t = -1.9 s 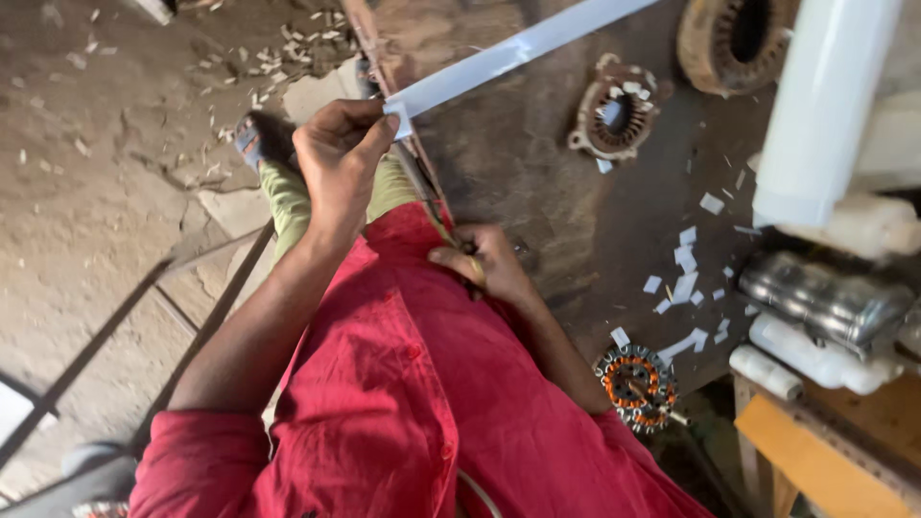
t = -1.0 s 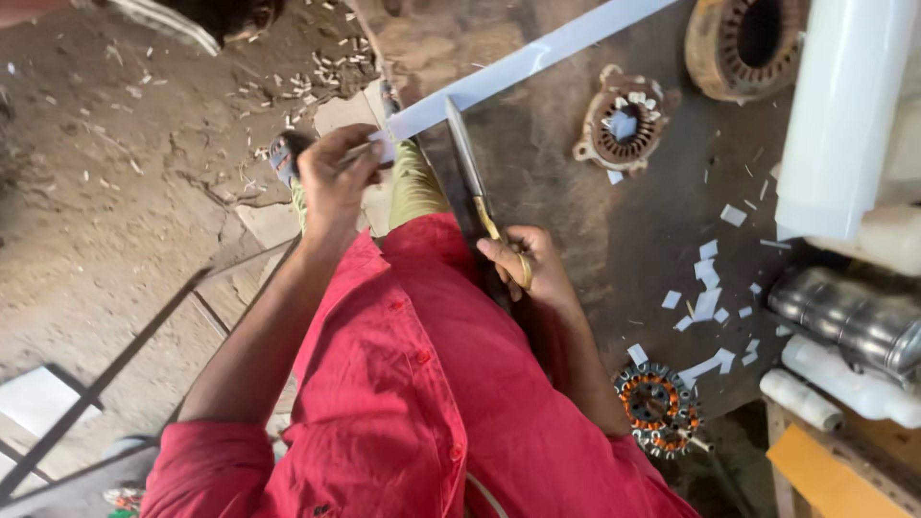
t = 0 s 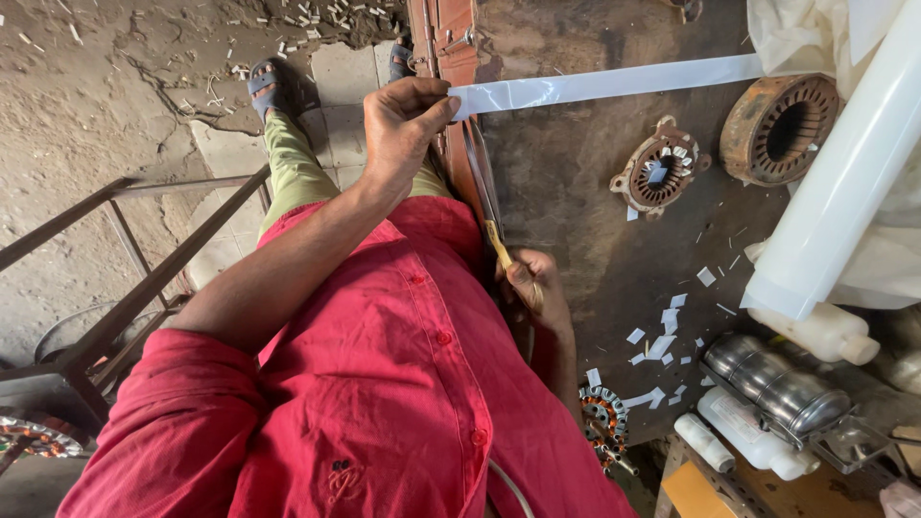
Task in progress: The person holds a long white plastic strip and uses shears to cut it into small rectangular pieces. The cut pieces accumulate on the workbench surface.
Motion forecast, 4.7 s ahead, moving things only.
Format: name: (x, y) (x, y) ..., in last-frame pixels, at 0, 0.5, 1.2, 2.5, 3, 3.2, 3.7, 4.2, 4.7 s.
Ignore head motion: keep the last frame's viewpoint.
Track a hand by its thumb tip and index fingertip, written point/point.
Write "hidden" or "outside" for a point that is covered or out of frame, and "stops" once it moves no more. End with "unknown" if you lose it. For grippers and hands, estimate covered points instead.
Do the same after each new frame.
long white plastic strip: (604, 83) (613, 85) (602, 76) (605, 107) (630, 110) (632, 101) (642, 104) (639, 72) (598, 59)
brass-handled shears: (492, 229) (484, 213) (471, 231) hidden hidden hidden (615, 160) (576, 203) (509, 211)
small white plastic piece: (458, 104) (462, 107) (683, 167) hidden hidden hidden hidden hidden (465, 84)
left hand: (453, 101)/(449, 90) (457, 103)/(455, 94) (668, 163)/(685, 144) (548, 116)/(545, 100) (561, 117)/(565, 108) (564, 117)/(565, 100) (572, 118)/(571, 99) (494, 100)/(496, 87) (459, 85)/(453, 71)
right hand: (514, 266)/(501, 278) (485, 242)/(487, 262) (476, 264)/(487, 280) unknown

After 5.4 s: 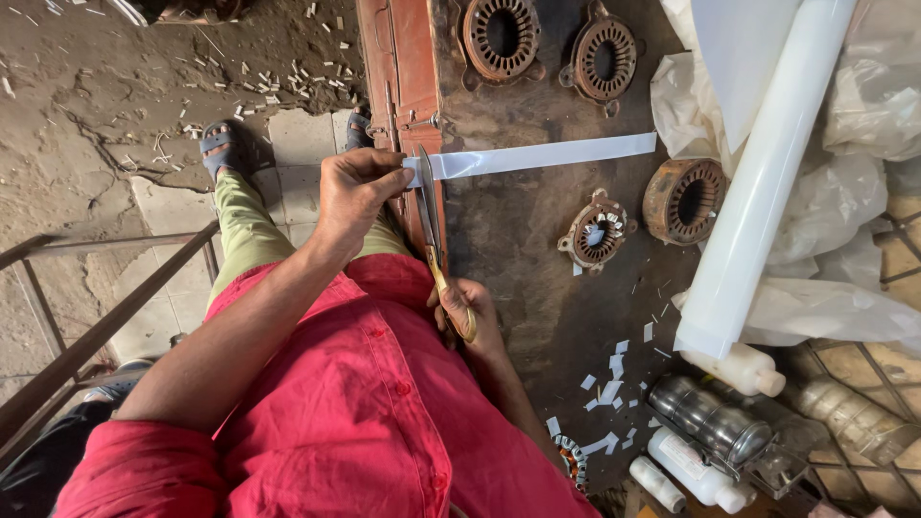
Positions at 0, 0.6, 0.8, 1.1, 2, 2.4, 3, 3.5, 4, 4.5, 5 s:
long white plastic strip: (531, 155) (543, 162) (572, 135) (572, 135) (572, 135) (572, 135) (572, 135) (561, 138) (546, 137) (528, 147) (526, 144)
brass-handled shears: (433, 259) (436, 263) (449, 255) (455, 265) (481, 224) (481, 224) (481, 224) (481, 224) (481, 224) (474, 236) (450, 276)
small white plastic piece: (412, 173) (421, 177) (464, 160) (601, 223) (441, 151) (440, 153) (432, 146) (433, 141) (420, 140) (411, 150) (409, 150)
small white plastic piece: (648, 331) (648, 331) (648, 331) (648, 331) (648, 331) (648, 331) (648, 331) (600, 224) hidden hidden hidden
left hand: (406, 172)/(404, 163) (414, 178)/(414, 168) (470, 178)/(472, 164) (589, 221)/(599, 204) (439, 150)/(439, 136) (436, 151)/(435, 138) (428, 145)/(426, 133) (428, 142)/(423, 129) (416, 140)/(410, 129) (405, 148)/(401, 142) (403, 148)/(400, 141)
right hand: (449, 289)/(435, 306) (427, 298)/(439, 314) (451, 300)/(457, 314) (463, 323)/(473, 329) (635, 282)/(644, 274) (692, 276)/(701, 273) (605, 262)/(612, 255) (589, 240)/(654, 233) (558, 258)/(580, 246) (470, 282)/(483, 265) (476, 309)/(456, 317)

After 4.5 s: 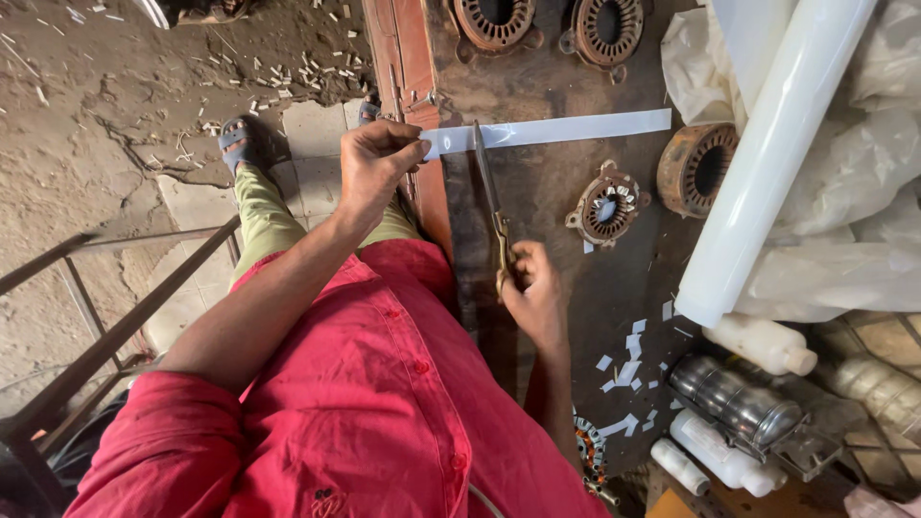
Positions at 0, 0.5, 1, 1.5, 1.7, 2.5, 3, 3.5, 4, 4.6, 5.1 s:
long white plastic strip: (547, 131) (545, 127) (545, 128) (544, 129) (561, 131) (584, 122) (553, 132) (551, 126) (551, 122) (551, 123) (581, 115)
brass-handled shears: (499, 224) (478, 266) (447, 237) (446, 242) (456, 240) (500, 230) (483, 234) (494, 239) (460, 241) (451, 240) (491, 251)
small white plastic piece: (430, 144) (428, 145) (426, 143) (425, 147) (441, 146) (452, 140) (438, 144) (437, 145) (436, 138) (432, 145) (640, 199)
left hand: (424, 143)/(420, 137) (422, 143)/(418, 136) (420, 142)/(418, 135) (421, 145)/(418, 138) (438, 148)/(436, 140) (455, 144)/(456, 130) (435, 145)/(428, 128) (432, 142)/(430, 132) (430, 138)/(428, 126) (429, 143)/(428, 134) (629, 192)/(641, 176)
right hand: (496, 271)/(509, 253) (503, 297)/(485, 305) (460, 261)/(450, 279) (437, 269)/(454, 286) (449, 270)/(461, 286) (509, 268)/(506, 286) (478, 265)/(479, 284) (513, 278)/(486, 288) (487, 273)/(467, 290) (448, 267)/(461, 287) (500, 302)/(506, 308)

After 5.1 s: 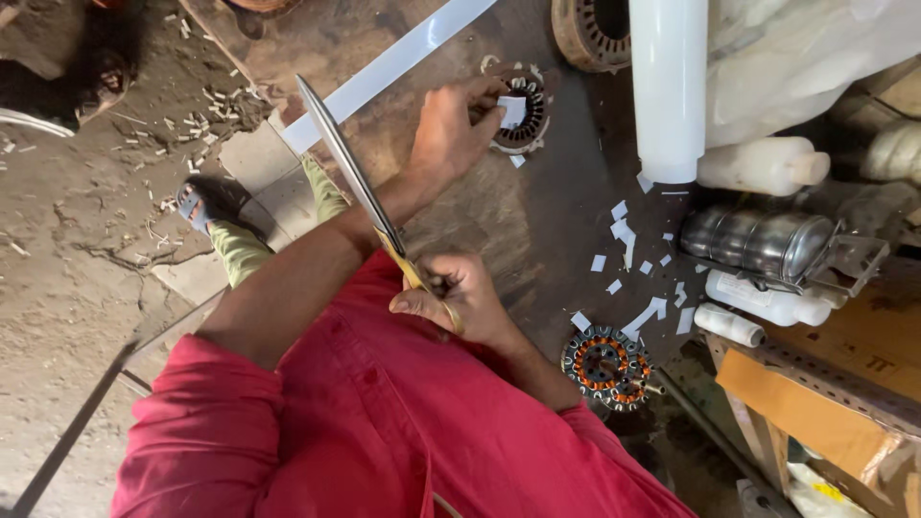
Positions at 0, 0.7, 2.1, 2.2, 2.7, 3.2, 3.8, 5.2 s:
long white plastic strip: (400, 56) (397, 57) (388, 79) (389, 83) (379, 61) (379, 61) (386, 72) (389, 96)
brass-handled shears: (390, 242) (386, 207) (359, 237) (360, 240) (389, 225) (414, 201) (379, 216) (368, 244)
small white plastic piece: (511, 111) (289, 154) (280, 161) (281, 165) (436, 128) (309, 133) (293, 153) (292, 167)
left hand: (496, 111)/(500, 86) (283, 156)/(275, 139) (274, 163)/(266, 152) (275, 166)/(267, 155) (423, 131)/(419, 105) (309, 136)/(306, 117) (287, 155)/(275, 142) (289, 169)/(282, 158)
right hand: (394, 304)/(413, 302) (396, 238)/(406, 258) (371, 267)/(390, 282) (369, 273)/(393, 284) (398, 283)/(416, 286) (418, 240)/(432, 260) (385, 248)/(400, 266) (374, 280)/(401, 290)

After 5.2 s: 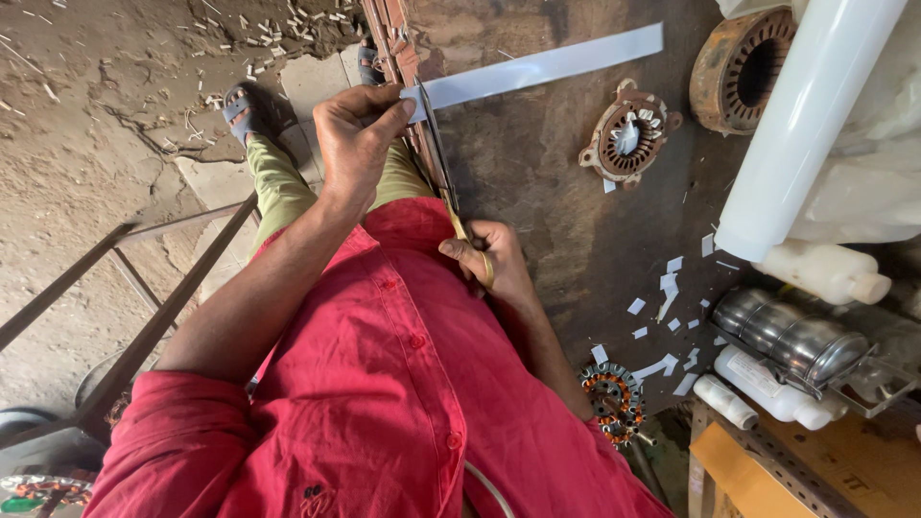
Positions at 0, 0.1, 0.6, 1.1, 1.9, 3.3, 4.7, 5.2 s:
long white plastic strip: (534, 68) (545, 63) (548, 55) (548, 55) (507, 69) (517, 70) (517, 71) (511, 67)
brass-handled shears: (450, 206) (455, 207) (526, 211) (495, 195) (474, 198) (441, 209) (474, 197) (480, 229)
small white plastic piece: (412, 104) (419, 105) (648, 133) (550, 119) (393, 96) (401, 100) stops
left hand: (408, 104)/(404, 91) (416, 105)/(413, 92) (633, 129)/(646, 106) (420, 136)/(431, 123) (390, 96)/(383, 81) (397, 97)/(394, 90) (409, 100)/(402, 84) (399, 99)/(395, 85)
right hand: (444, 242)/(464, 261) (448, 243)/(468, 261) (508, 264)/(515, 272) (496, 227)/(497, 251) (476, 232)/(477, 252) (428, 237)/(453, 257) (468, 231)/(474, 254) (514, 266)/(486, 275)

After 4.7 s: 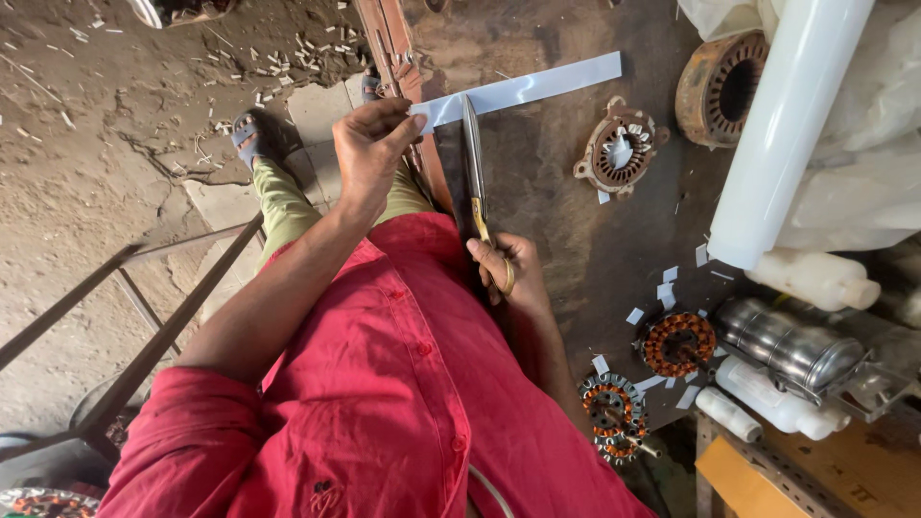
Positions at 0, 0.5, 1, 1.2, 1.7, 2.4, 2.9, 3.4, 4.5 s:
long white plastic strip: (517, 91) (511, 86) (520, 93) (524, 96) (560, 84) (560, 84) (499, 106) (497, 105) (533, 90)
brass-handled shears: (478, 209) (484, 238) (454, 225) (454, 224) (510, 215) (507, 213) (469, 213) (487, 235) (472, 231)
small white plastic piece: (420, 118) (414, 117) (417, 119) (418, 124) (539, 132) (461, 129) (408, 127) (411, 130) (444, 134)
left hand: (417, 119)/(410, 104) (408, 117)/(405, 105) (412, 117)/(409, 108) (412, 121)/(409, 112) (533, 136)/(537, 111) (452, 149)/(460, 141) (404, 128)/(398, 112) (406, 128)/(402, 118) (444, 132)/(441, 121)
right hand: (473, 240)/(478, 263) (517, 272)/(490, 283) (463, 242)/(457, 266) (447, 251)/(461, 272) (494, 263)/(500, 276) (503, 241)/(506, 265) (467, 245)/(475, 266) (510, 273)/(486, 279) (460, 257)/(474, 276)

